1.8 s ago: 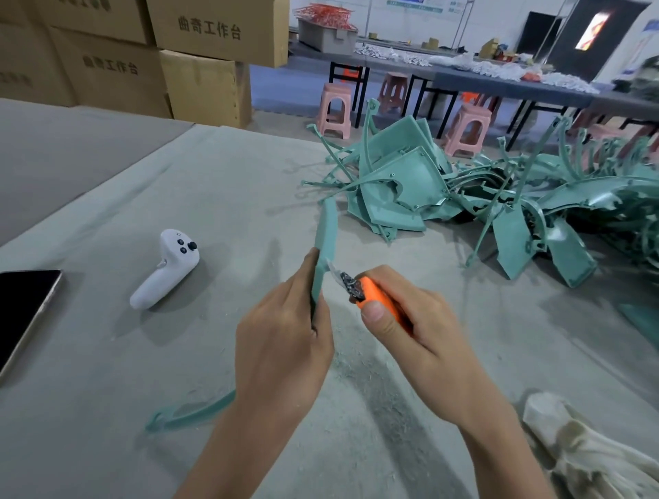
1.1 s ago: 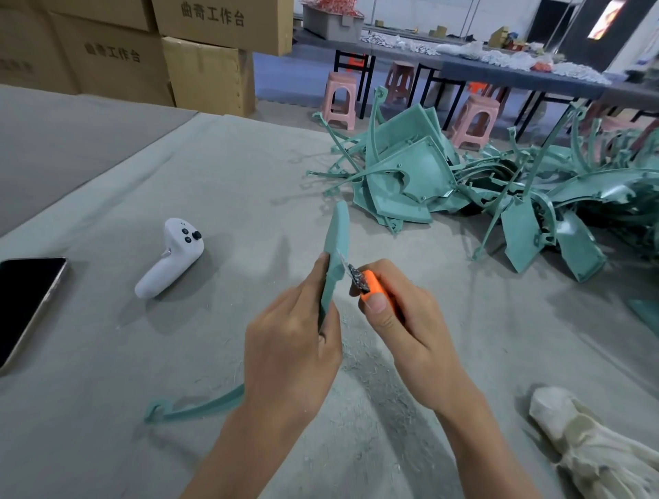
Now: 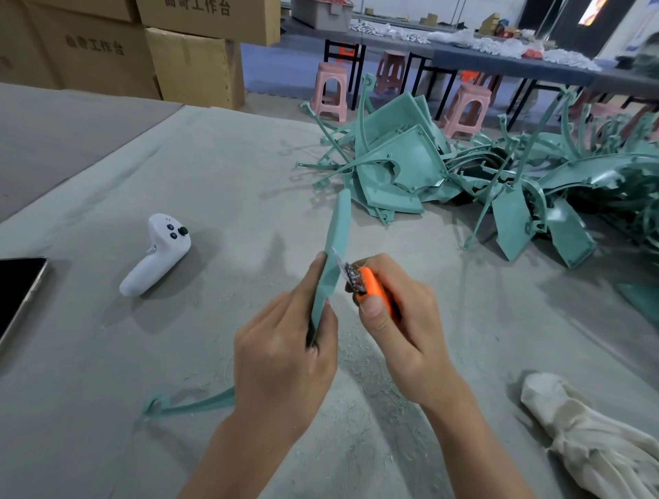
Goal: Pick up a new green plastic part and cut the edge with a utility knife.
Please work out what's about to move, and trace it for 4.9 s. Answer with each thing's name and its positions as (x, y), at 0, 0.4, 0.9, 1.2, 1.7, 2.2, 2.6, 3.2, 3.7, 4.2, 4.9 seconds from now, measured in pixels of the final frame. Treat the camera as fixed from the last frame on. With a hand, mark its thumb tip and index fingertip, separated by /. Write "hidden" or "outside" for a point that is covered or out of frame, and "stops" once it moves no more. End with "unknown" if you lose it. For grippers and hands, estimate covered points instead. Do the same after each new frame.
green plastic part with long thin arm: (329, 262) (349, 273) (363, 282) (400, 302) (320, 265) (325, 271) (318, 273) (339, 278) (370, 312) (351, 303) (339, 378)
orange utility knife: (373, 288) (391, 271) (405, 258) (439, 258) (375, 314) (403, 294) (398, 304) (442, 288) (445, 310) (435, 309) (394, 282)
left hand: (311, 284)/(311, 299) (323, 298)/(321, 282) (340, 303)/(336, 279) (358, 318)/(371, 277) (303, 292)/(310, 286) (298, 303)/(313, 259) (289, 311)/(320, 265) (302, 307)/(336, 272) (353, 311)/(369, 303) (304, 277)/(307, 267) (322, 311)/(333, 320)
right hand: (362, 278)/(355, 294) (387, 260)/(370, 279) (400, 250)/(386, 274) (436, 238)/(422, 265) (368, 276)/(342, 319) (396, 251)/(376, 292) (365, 262)/(370, 294) (398, 254)/(399, 247) (408, 260)/(385, 275) (388, 298)/(389, 282) (379, 274)/(378, 284)

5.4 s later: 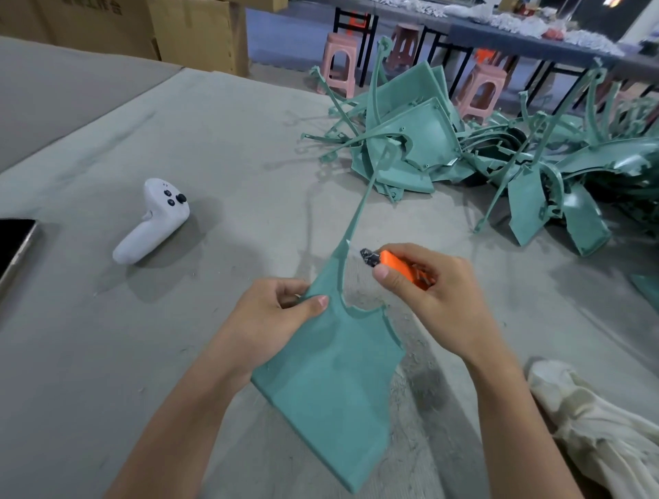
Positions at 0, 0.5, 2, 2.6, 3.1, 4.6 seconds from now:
green plastic part with long thin arm: (335, 376) (335, 386) (335, 394) (334, 393) (331, 393) (324, 383)
orange utility knife: (402, 269) (433, 246) (432, 251) (445, 247) (435, 261) (372, 282)
left hand: (326, 300)/(335, 306) (333, 315)/(345, 323) (336, 324)/(342, 330) (336, 321)/(343, 331) (334, 321)/(335, 329) (325, 309)/(330, 317)
right hand: (374, 267)/(375, 266) (416, 232)/(409, 244) (415, 231)/(408, 246) (430, 228)/(420, 243) (417, 235)/(406, 258) (372, 266)/(362, 297)

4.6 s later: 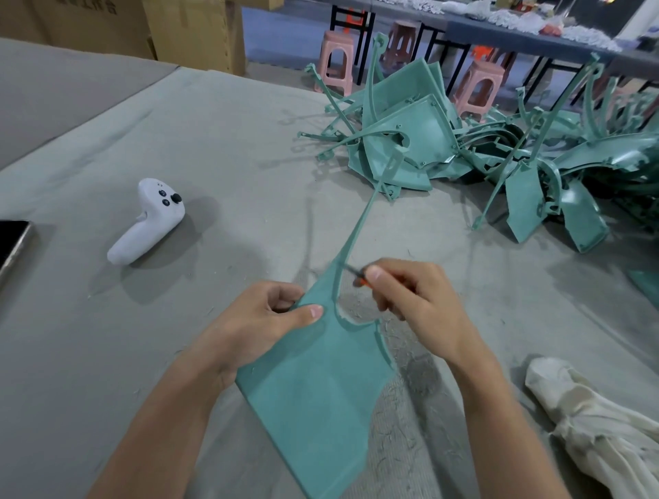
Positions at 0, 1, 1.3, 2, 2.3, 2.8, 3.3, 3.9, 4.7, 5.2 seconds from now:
green plastic part with long thin arm: (321, 383) (309, 372) (310, 372) (310, 370) (312, 373) (314, 374) (316, 376) (322, 387) stops
orange utility knife: (369, 281) (389, 287) (392, 287) (392, 287) (397, 285) (397, 289) (400, 289) (418, 279) (416, 280) (431, 274)
left hand: (321, 309)/(327, 316) (322, 304)/(338, 324) (323, 306)/(338, 326) (323, 305)/(338, 326) (328, 308)/(341, 328) (326, 310)/(342, 329) (329, 312)/(345, 329) (337, 321)/(350, 339) stops
right hand: (369, 265)/(359, 296) (356, 279)/(347, 280) (361, 278)/(351, 283) (360, 281)/(355, 287) (361, 275)/(357, 279) (364, 280)/(361, 289) (364, 280)/(362, 287) (379, 272)/(377, 266) (379, 271)/(378, 269) (391, 266)/(392, 258)

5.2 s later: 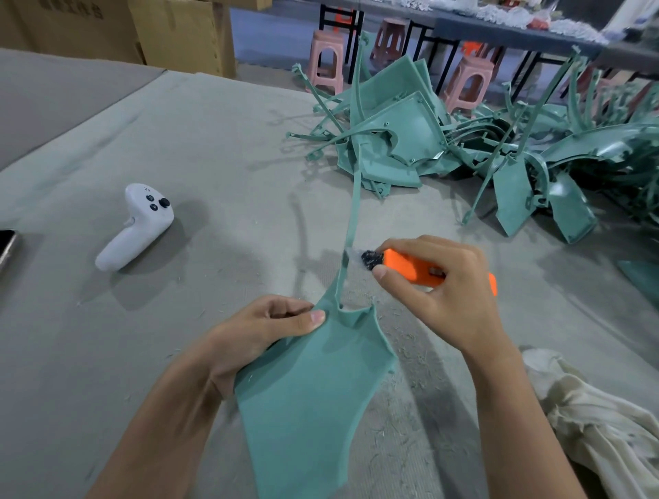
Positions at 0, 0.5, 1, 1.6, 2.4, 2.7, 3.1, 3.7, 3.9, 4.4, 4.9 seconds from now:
green plastic part with long thin arm: (312, 389) (308, 389) (320, 401) (321, 381) (325, 373) (322, 371) (324, 374) (324, 374) (327, 378) (328, 391) (335, 392)
orange utility knife: (417, 270) (397, 281) (423, 257) (396, 290) (413, 269) (392, 288) (397, 282) (396, 282) (393, 287) (443, 250) (420, 254)
left hand: (327, 320)/(338, 339) (323, 317)/(337, 336) (335, 330)/(344, 347) (323, 315)/(329, 324) (314, 308)/(321, 316) (313, 305)/(319, 310) (316, 310)/(324, 314) (316, 309)/(325, 317) (321, 312)/(329, 318) (326, 323)/(335, 326) (335, 322)/(338, 325)
right hand: (378, 263)/(379, 255) (358, 279)/(357, 278) (387, 246)/(391, 235) (357, 297)/(357, 283) (373, 275)/(374, 252) (351, 297)/(349, 278) (355, 285)/(356, 266) (357, 287)/(354, 270) (353, 289)/(349, 275) (406, 233)/(416, 220) (368, 243)/(389, 261)

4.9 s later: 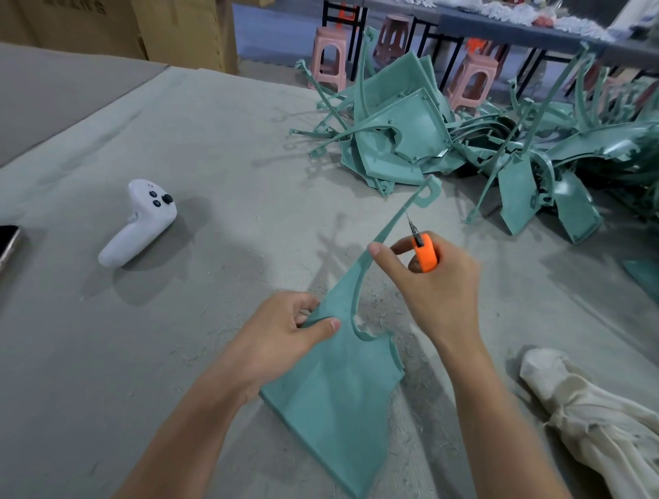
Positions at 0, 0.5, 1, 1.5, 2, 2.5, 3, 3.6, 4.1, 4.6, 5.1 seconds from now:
green plastic part with long thin arm: (338, 391) (339, 394) (336, 383) (339, 389) (339, 392) (319, 374) (320, 377) (320, 383) stops
orange utility knife: (425, 253) (410, 251) (445, 243) (398, 285) (414, 257) (365, 275) (380, 288) (387, 290) (399, 273) (385, 290) (385, 288)
left hand: (338, 320)/(341, 323) (343, 323)/(345, 327) (334, 314)/(338, 316) (343, 320)/(348, 323) (344, 326)/(349, 330) (325, 303)/(340, 318) (322, 310)/(344, 320) (330, 314)/(351, 329) stops
right hand: (372, 241)/(394, 259) (391, 242)/(412, 272) (404, 233)/(426, 261) (340, 295)/(367, 298) (362, 248)/(379, 271) (364, 266)/(372, 305) (356, 286)/(380, 308) (355, 287)/(378, 312) (369, 262)/(374, 289) (352, 286)/(369, 312) (353, 285)/(359, 312)

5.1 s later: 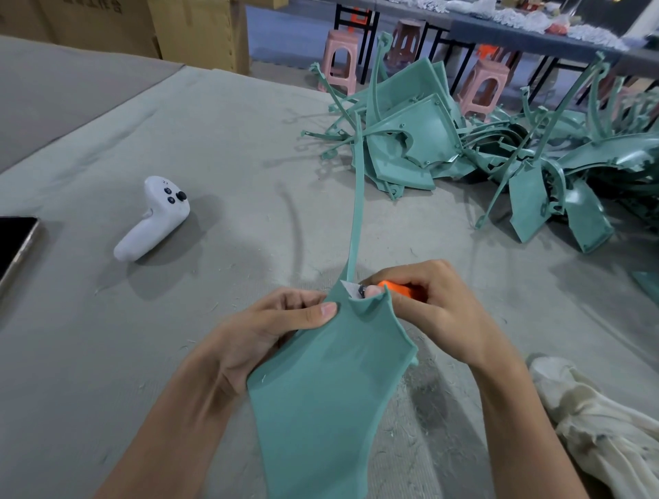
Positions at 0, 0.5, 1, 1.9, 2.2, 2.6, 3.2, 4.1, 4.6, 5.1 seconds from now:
green plastic part with long thin arm: (325, 381) (328, 385) (325, 382) (344, 366) (344, 367) (342, 367) (341, 369) (344, 362) (342, 380) (347, 380)
orange utility knife: (397, 290) (402, 286) (399, 292) (387, 276) (384, 277) (394, 274) (385, 278) (475, 261) (396, 279) (396, 271)
left hand: (343, 313)/(363, 327) (346, 317)/(372, 327) (337, 312)/(362, 325) (342, 303)/(349, 300) (341, 305)/(346, 301) (340, 305)/(344, 304) (340, 307)/(345, 305) (335, 304)/(344, 307) (344, 316)/(353, 314) (344, 317)/(350, 316)
right hand: (366, 286)/(370, 313) (370, 278)/(357, 296) (364, 285)/(360, 305) (342, 286)/(376, 297) (361, 281)/(377, 295) (361, 272)/(377, 288) (354, 284)/(373, 294) (435, 263)/(426, 248) (353, 290)/(372, 302) (370, 270)/(389, 292)

